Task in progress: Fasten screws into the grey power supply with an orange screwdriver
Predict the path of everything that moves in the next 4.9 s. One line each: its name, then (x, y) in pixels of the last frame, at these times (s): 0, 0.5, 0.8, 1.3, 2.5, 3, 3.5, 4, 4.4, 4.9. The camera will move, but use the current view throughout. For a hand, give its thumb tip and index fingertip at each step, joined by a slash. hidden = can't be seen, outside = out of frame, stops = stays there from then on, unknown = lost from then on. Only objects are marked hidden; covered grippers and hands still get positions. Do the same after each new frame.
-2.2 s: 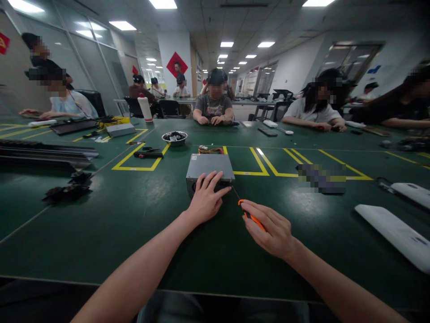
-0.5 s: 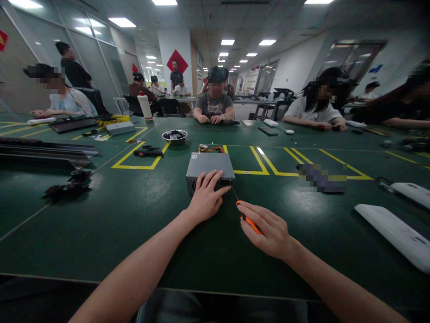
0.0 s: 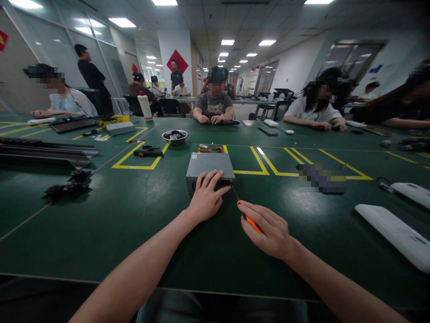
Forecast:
orange and black screwdriver: (247, 216) (247, 216) (248, 216) (248, 217) (248, 216) (247, 214) (246, 211) (246, 208) (244, 206) (242, 206)
right hand: (244, 223)/(240, 225) (245, 224)/(240, 226) (245, 224)/(241, 226) (245, 223)/(241, 225) (245, 223)/(242, 225) (244, 221)/(241, 223) (243, 222)/(241, 220) (242, 223)/(243, 217) (245, 222)/(241, 211) (246, 219)/(240, 207)

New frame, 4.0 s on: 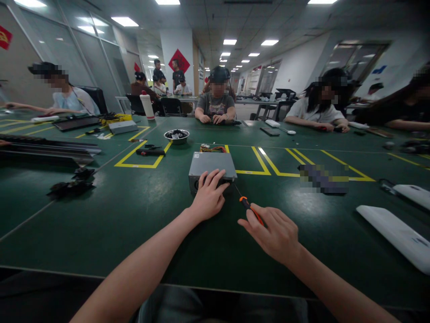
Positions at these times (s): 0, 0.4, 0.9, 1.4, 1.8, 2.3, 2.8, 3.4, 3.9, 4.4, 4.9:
orange and black screwdriver: (249, 207) (246, 205) (245, 205) (243, 206) (248, 206) (247, 207) (251, 205) (249, 204) (248, 208) (249, 210) (246, 216)
right hand: (245, 222)/(245, 215) (248, 220)/(244, 210) (249, 218)/(242, 206) (244, 225)/(239, 212) (250, 222)/(251, 210) (244, 222)/(247, 210) (252, 215)/(254, 207) (248, 217)/(250, 207) (247, 219)/(250, 210) (249, 220)/(252, 211) (249, 213)/(246, 214)

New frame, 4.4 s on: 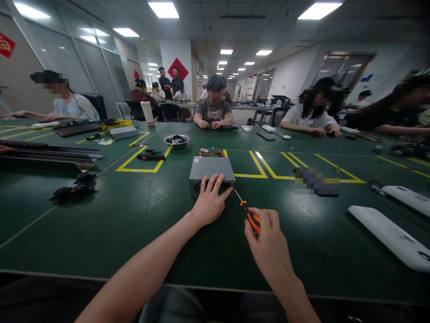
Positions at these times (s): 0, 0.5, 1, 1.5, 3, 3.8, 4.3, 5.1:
orange and black screwdriver: (247, 211) (244, 216) (240, 217) (242, 216) stops
right hand: (247, 219)/(250, 211) (247, 214)/(244, 214) (241, 213)/(236, 212) (242, 213)/(237, 210) (244, 209)/(240, 206) (240, 212)/(239, 210) stops

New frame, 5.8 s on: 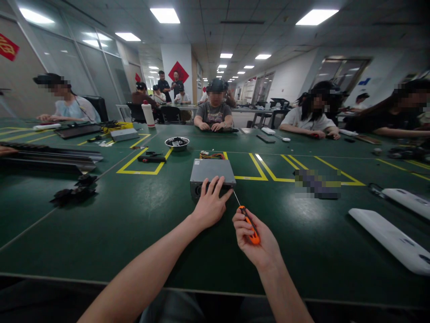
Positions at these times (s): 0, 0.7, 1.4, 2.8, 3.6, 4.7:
orange and black screwdriver: (246, 217) (251, 232) (242, 226) (230, 222) (227, 221) (228, 217)
left hand: (224, 203)/(233, 190) (222, 203)/(231, 194) (236, 207)/(240, 209) (212, 190)/(219, 180) stops
right hand: (244, 212)/(241, 209) (248, 224)/(246, 223) (241, 222)/(239, 221) (228, 216)/(227, 216) (228, 215)/(220, 213) (224, 227)/(232, 212)

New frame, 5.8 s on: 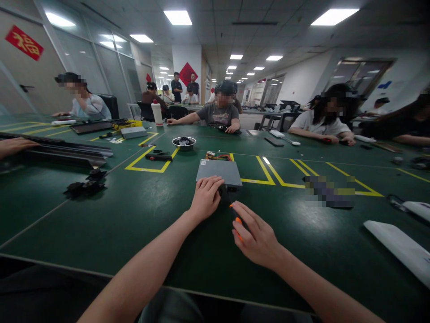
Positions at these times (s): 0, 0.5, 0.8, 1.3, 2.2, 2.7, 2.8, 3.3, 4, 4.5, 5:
orange and black screwdriver: (236, 217) (238, 219) (241, 215) (246, 215) (258, 224) (257, 224) (258, 224) (265, 214) (259, 217) (251, 218) (246, 217)
left hand: (218, 192)/(226, 183) (218, 192)/(226, 183) (218, 192)/(226, 182) (217, 192)/(226, 181) (227, 191)/(229, 190) (226, 191)/(226, 191) (226, 190)/(226, 190) (227, 195)/(226, 194) (215, 179)/(214, 189) (210, 175)/(220, 177) (219, 189)/(225, 180)
right hand: (237, 233)/(228, 227) (236, 232)/(225, 227) (241, 227)/(231, 226) (248, 230)/(238, 229) (256, 233)/(253, 238) (254, 233)/(253, 241) (255, 233)/(253, 239) (267, 223)/(275, 220) (258, 226)/(258, 230) (250, 227)/(246, 231) (246, 226)/(241, 228)

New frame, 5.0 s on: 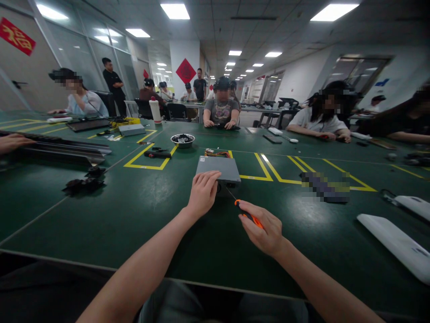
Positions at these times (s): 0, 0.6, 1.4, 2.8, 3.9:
orange and black screwdriver: (244, 211) (241, 210) (237, 211) (230, 212) (228, 216)
right hand: (244, 220)/(239, 221) (240, 220)/(235, 221) (235, 221)/(230, 221) (229, 230)/(220, 224) (231, 238)/(224, 222)

